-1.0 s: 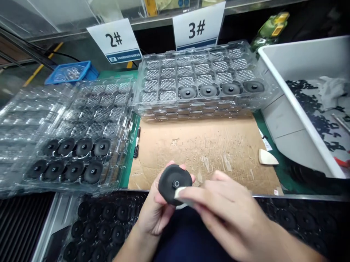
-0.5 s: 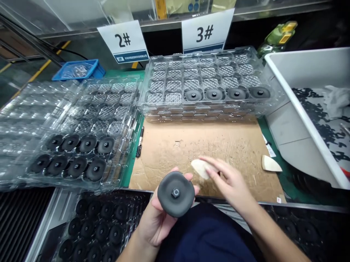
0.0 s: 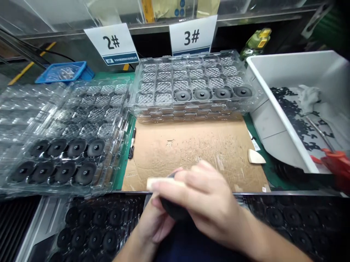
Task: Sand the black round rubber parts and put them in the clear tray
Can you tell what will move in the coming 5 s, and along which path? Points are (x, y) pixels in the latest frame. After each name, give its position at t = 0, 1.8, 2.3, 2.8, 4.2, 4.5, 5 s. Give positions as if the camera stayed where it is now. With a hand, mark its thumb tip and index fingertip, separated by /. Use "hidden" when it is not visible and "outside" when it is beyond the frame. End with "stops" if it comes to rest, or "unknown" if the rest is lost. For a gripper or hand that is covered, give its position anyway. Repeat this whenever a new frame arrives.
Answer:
black round rubber part: hidden hidden (167, 189) (173, 182) (167, 178) (174, 179) (181, 175)
white wedge sanding sponge: (161, 183) (160, 191) (187, 157) (159, 191) (165, 187) (170, 161) (205, 160)
right hand: (193, 188)/(173, 178) (178, 202)/(157, 200) (194, 160)/(184, 155) (186, 201)/(160, 198) (182, 201)/(163, 189) (197, 163)/(178, 161) (210, 167)/(202, 157)

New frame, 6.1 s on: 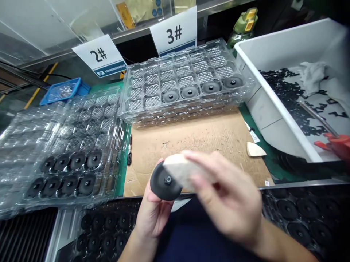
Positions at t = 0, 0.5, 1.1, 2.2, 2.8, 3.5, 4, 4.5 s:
black round rubber part: (166, 181) (153, 182) (151, 176) (159, 175) (156, 177) (160, 203) (155, 194) (161, 176)
white wedge sanding sponge: (180, 170) (140, 196) (161, 161) (174, 161) (147, 191) (124, 196) (176, 157) (124, 188)
left hand: (158, 185)/(159, 166) (151, 186)/(150, 163) (139, 180)/(148, 162) (147, 179)/(155, 161) (154, 181)/(155, 165) (158, 193)/(164, 171) (140, 201)/(156, 174) (153, 184)/(158, 169)
right hand: (191, 179)/(180, 159) (162, 202)/(143, 191) (182, 165)/(169, 157) (182, 164)/(172, 158) (158, 194)/(142, 187) (155, 194)/(132, 198) (184, 161)/(176, 153) (159, 196)/(142, 179)

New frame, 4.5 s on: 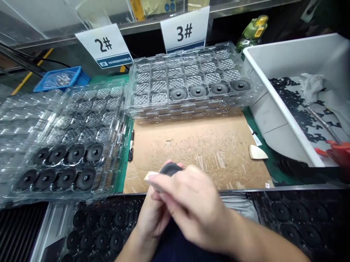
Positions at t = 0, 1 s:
black round rubber part: (170, 172) (174, 196)
white wedge sanding sponge: (153, 180) (190, 168)
left hand: (163, 180)/(167, 165) (184, 207)/(142, 194)
right hand: (177, 191)/(160, 172) (236, 201)/(220, 200)

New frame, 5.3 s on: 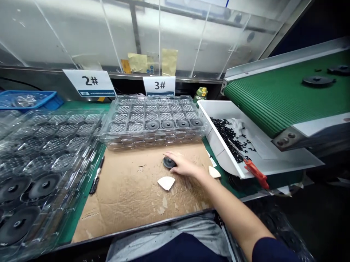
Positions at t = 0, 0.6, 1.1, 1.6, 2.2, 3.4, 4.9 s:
white wedge sanding sponge: (166, 183) (166, 183) (166, 183) (166, 183) (166, 183) (101, 224) (178, 178)
black round rubber part: (170, 162) (170, 159) (176, 157) (177, 153) (158, 166) (106, 232) (184, 206)
right hand: (171, 172)/(164, 154) (167, 167)/(172, 150) (174, 165)/(182, 146) (176, 162)/(182, 141) (174, 174)/(171, 159) (103, 237)/(89, 232) (185, 181)/(175, 179)

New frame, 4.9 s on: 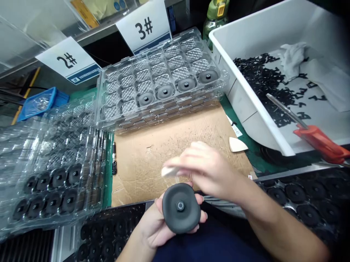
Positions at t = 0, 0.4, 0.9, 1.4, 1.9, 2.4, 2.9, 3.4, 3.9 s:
white wedge sanding sponge: (172, 172) (190, 165) (134, 212) (152, 228) (113, 220) (144, 187) (108, 205) (169, 163) (103, 210)
black round rubber part: (181, 207) (173, 201) (152, 220) (130, 209) (129, 197) (137, 200) (137, 203) (136, 206) (135, 215)
left hand: (172, 194)/(190, 184) (160, 197)/(180, 180) (140, 215)/(163, 186) (113, 231)/(136, 183) (125, 209)/(134, 179) (124, 210)/(136, 177) unknown
right hand: (181, 177)/(167, 175) (193, 170)/(187, 160) (170, 202)/(145, 198) (161, 220)/(143, 211) (124, 230)/(105, 216) (150, 202)/(134, 192) (131, 202)/(116, 201) (174, 170)/(163, 161) (131, 214)/(109, 209)

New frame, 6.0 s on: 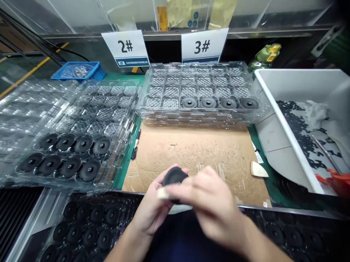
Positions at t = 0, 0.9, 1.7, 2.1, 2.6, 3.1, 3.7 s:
white wedge sanding sponge: (165, 194) (184, 170) (138, 196) (188, 176) (192, 207) (223, 185) (195, 169)
black round rubber part: hidden (156, 187) (160, 202) (174, 192) (176, 174) (190, 174) (189, 188)
right hand: (198, 204)/(173, 200) (186, 180)/(179, 162) (169, 189)/(146, 187) (200, 176)/(190, 171) (205, 209)/(188, 200) (228, 187)/(219, 174) (214, 191)/(205, 172)

